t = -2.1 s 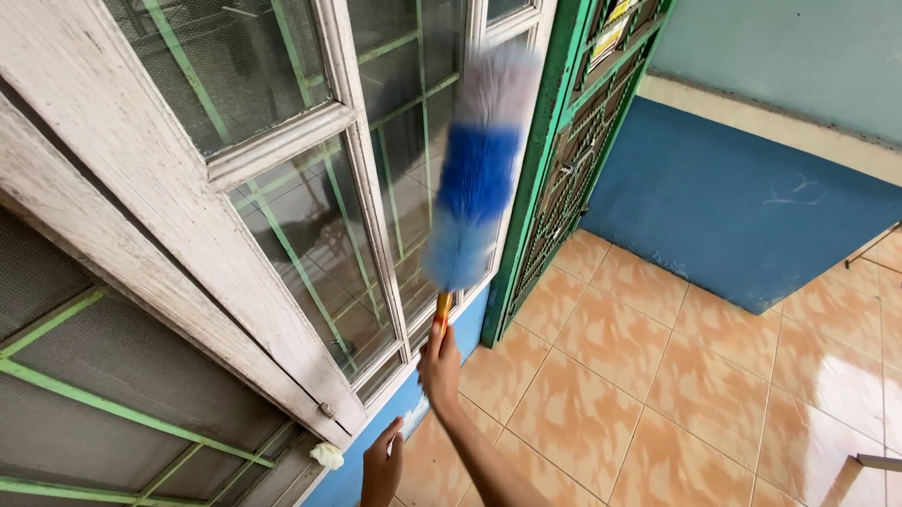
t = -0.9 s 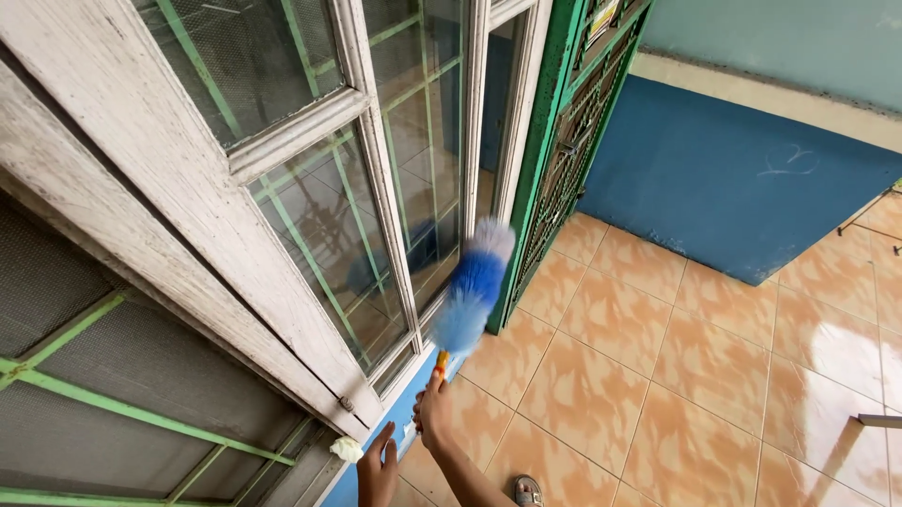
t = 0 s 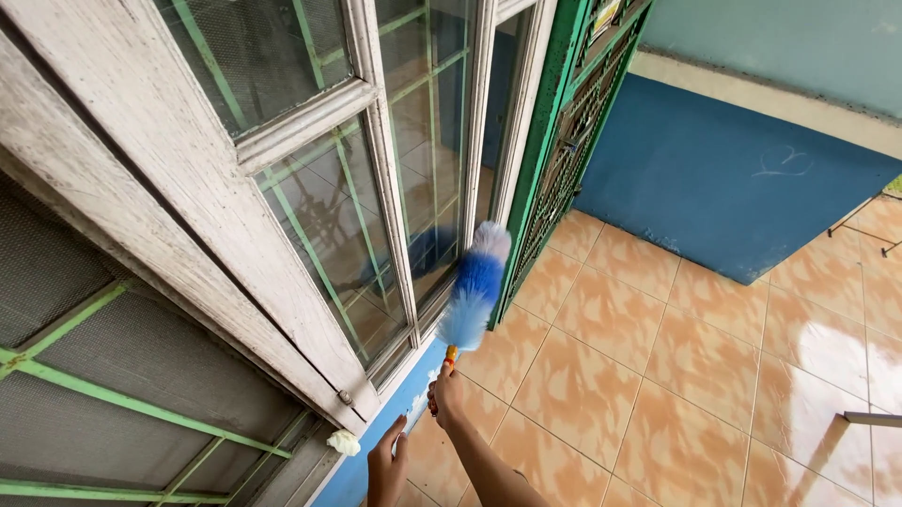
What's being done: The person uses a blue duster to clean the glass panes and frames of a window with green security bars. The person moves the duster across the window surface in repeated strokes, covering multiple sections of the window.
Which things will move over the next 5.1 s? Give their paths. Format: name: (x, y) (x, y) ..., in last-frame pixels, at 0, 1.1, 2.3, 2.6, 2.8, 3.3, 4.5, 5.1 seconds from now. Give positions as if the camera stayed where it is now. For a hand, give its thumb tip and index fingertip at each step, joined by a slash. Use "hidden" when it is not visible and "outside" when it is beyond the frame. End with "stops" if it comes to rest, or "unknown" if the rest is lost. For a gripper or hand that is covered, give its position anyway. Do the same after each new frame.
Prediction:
blue feather duster: (475, 289) (487, 285) (487, 270) (486, 136) (474, 191) (476, 300) (410, 230) (419, 389)
left hand: (402, 434)/(406, 417) (405, 437)/(404, 423) (397, 452)/(398, 438) (399, 454)/(400, 437) (406, 453)/(406, 436) (410, 475)/(404, 456) outside outside
right hand: (450, 362)/(438, 375) (460, 347)/(449, 360) (452, 343)/(440, 359) (435, 295)/(425, 311) (435, 326)/(421, 337) (449, 397)/(435, 415) (391, 405)/(384, 428) (395, 492)/outside

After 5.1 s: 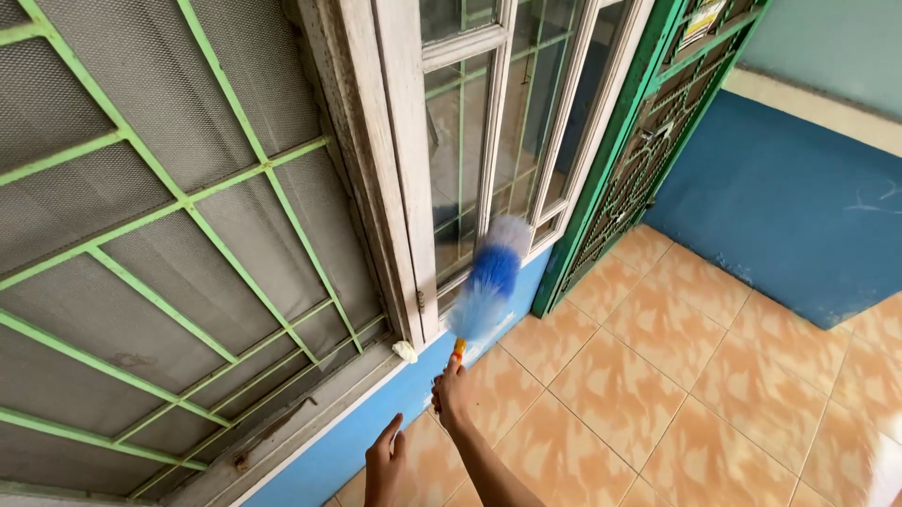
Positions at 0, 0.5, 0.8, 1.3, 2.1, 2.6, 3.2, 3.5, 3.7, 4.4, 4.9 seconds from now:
blue feather duster: (489, 282) (459, 134) (404, 224) (486, 170) (415, 329) (430, 201) (442, 270) (462, 129) (475, 195) (452, 322) (415, 385)
left hand: (401, 430)/(400, 413) (383, 445)/(385, 424) (369, 457)/(375, 432) (343, 479)/(348, 455) (317, 506)/(326, 484) (320, 496)/(328, 472) (340, 471)/(348, 452) (357, 459)/(362, 436) (368, 453)/(374, 431) (375, 462)/(378, 441) (332, 496)/(341, 471)
right hand: (457, 355)/(445, 372) (413, 283)/(403, 289) (377, 370)/(370, 385) (434, 286)/(421, 299) (375, 396)/(364, 420) (369, 317)/(354, 319) (388, 350)/(372, 363) (394, 269)/(381, 277) (412, 304)/(402, 305) (410, 411)/(397, 428) (384, 454)/(368, 469)

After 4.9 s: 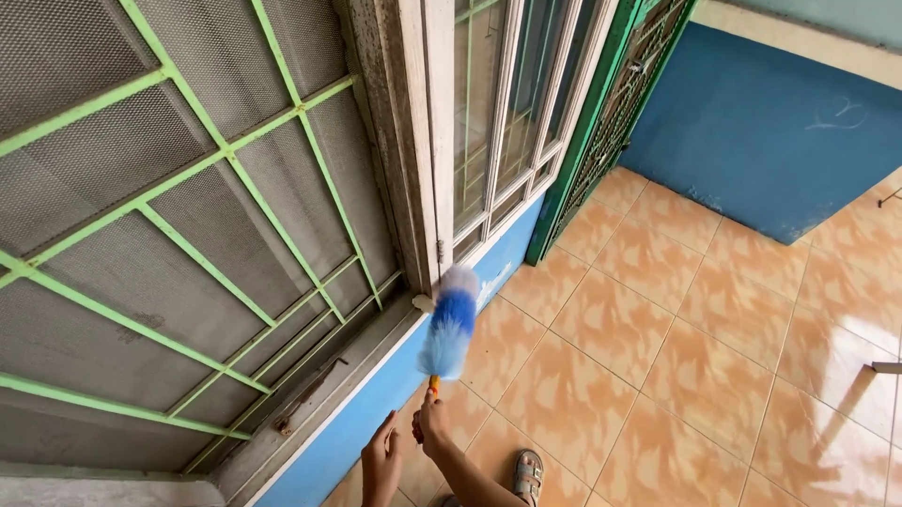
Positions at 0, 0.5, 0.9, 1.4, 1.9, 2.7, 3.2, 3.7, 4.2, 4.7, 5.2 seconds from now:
blue feather duster: (451, 324) (453, 329) (456, 314) (470, 288) (479, 275) (462, 303) (449, 335) (457, 302) (468, 279) (479, 268) (460, 317)
left hand: (395, 431)/(396, 409) (391, 433)/(393, 413) (399, 427)/(401, 409) (421, 403)/(422, 387) (436, 392)/(435, 378) (420, 421)/(420, 401) (406, 436)/(408, 417) (405, 434)/(407, 415) (421, 416)/(421, 399) (420, 416)/(420, 400) (416, 424)/(418, 405)
right hand: (433, 389)/(420, 405) (436, 386)/(426, 406) (439, 373)/(428, 389) (453, 352)/(443, 367) (463, 339)/(455, 356) (449, 382)/(440, 398) (440, 405)/(430, 420) (436, 388)/(425, 406) (449, 359)/(439, 378) (459, 342)/(450, 359) (447, 392)/(434, 407)

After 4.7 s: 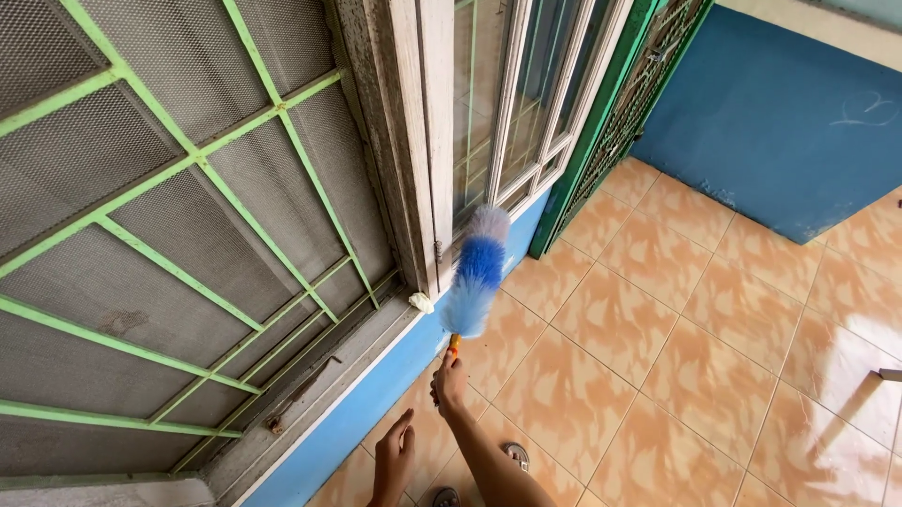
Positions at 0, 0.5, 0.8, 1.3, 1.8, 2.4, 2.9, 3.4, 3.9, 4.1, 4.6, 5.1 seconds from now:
blue feather duster: (476, 273) (455, 323) (461, 302) (466, 293) (480, 276) (501, 254) (498, 272) (526, 229) (525, 218) (545, 199) (534, 213) (499, 267)
left hand: (409, 427)/(410, 409) (405, 436)/(408, 414) (402, 442)/(404, 423) (403, 438)/(405, 419) (416, 422)/(417, 405) (437, 407)/(435, 393) (442, 400)/(441, 387) (463, 380)/(461, 368) (480, 359)/(477, 347) (478, 360)/(474, 348) (474, 375)/(469, 364) (450, 404)/(448, 389)
right hand: (452, 351)/(443, 368) (438, 401)/(425, 416) (442, 381)/(429, 396) (444, 367)/(433, 387) (459, 349)/(449, 366) (474, 329)/(463, 343) (481, 331)/(474, 346) (501, 305)/(488, 318) (511, 293)/(500, 311) (525, 271)/(515, 284) (516, 288)/(507, 305) (486, 350)/(478, 369)

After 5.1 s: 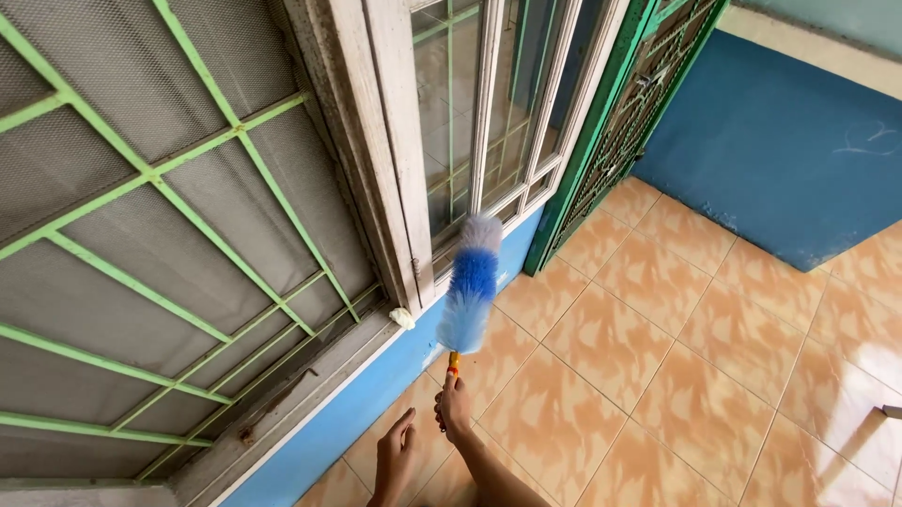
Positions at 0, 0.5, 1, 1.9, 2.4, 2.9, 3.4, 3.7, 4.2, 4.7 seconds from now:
blue feather duster: (471, 287) (433, 326) (423, 357) (459, 287) (472, 287) (477, 290) (482, 288) (499, 247) (489, 284) (515, 254)
left hand: (412, 425)/(413, 408) (377, 461)/(383, 438) (371, 471)/(376, 450) (380, 445)/(385, 431) (383, 433)/(387, 417) (410, 408)/(414, 396) (428, 391)/(430, 380) (434, 389)/(435, 378) (447, 386)/(446, 376) (465, 385)/(463, 374)
right hand: (453, 371)/(444, 390) (416, 419)/(406, 436) (410, 435)/(397, 451) (420, 375)/(408, 389) (433, 359)/(420, 374) (455, 343)/(446, 360) (462, 344)/(453, 358) (467, 325)/(456, 339) (472, 336)/(466, 351) (487, 324)/(476, 337)

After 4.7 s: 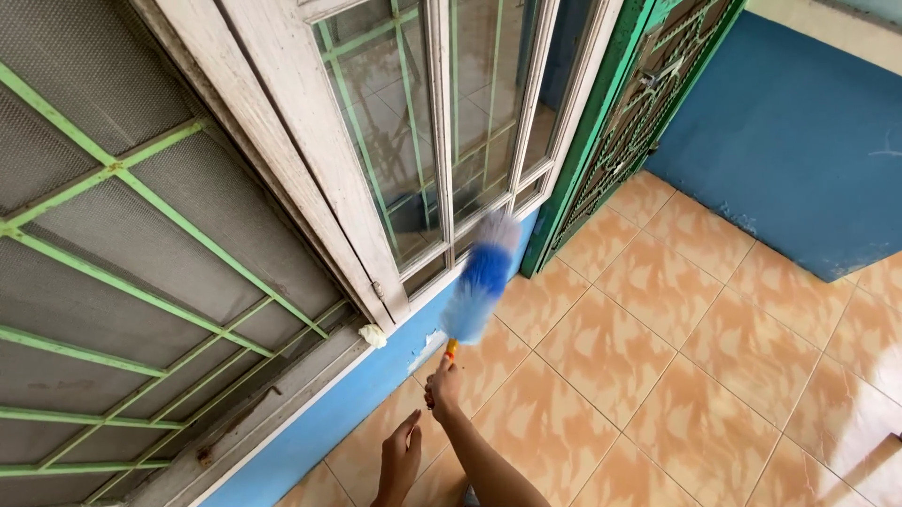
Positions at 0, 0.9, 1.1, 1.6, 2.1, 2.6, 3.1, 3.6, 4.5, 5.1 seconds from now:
blue feather duster: (482, 279) (492, 279) (513, 234) (498, 274) (503, 253) (524, 203) (533, 203) (534, 228) (562, 182) (559, 190)
left hand: (417, 425)/(419, 410) (431, 411)/(431, 401) (437, 391)/(437, 378) (438, 366)/(442, 356) (438, 353)/(443, 343) (425, 345)/(431, 336) (439, 334)/(442, 325) (467, 317)/(469, 307) (484, 316)/(485, 306) (481, 315)/(482, 306)
right hand: (448, 356)/(435, 370) (472, 333)/(467, 351) (477, 313)/(465, 326) (477, 329)/(468, 344) (475, 312)/(465, 326) (478, 279)/(468, 292) (495, 275)/(484, 288) (507, 283)/(500, 298) (529, 256)/(521, 270) (525, 261)/(515, 273)

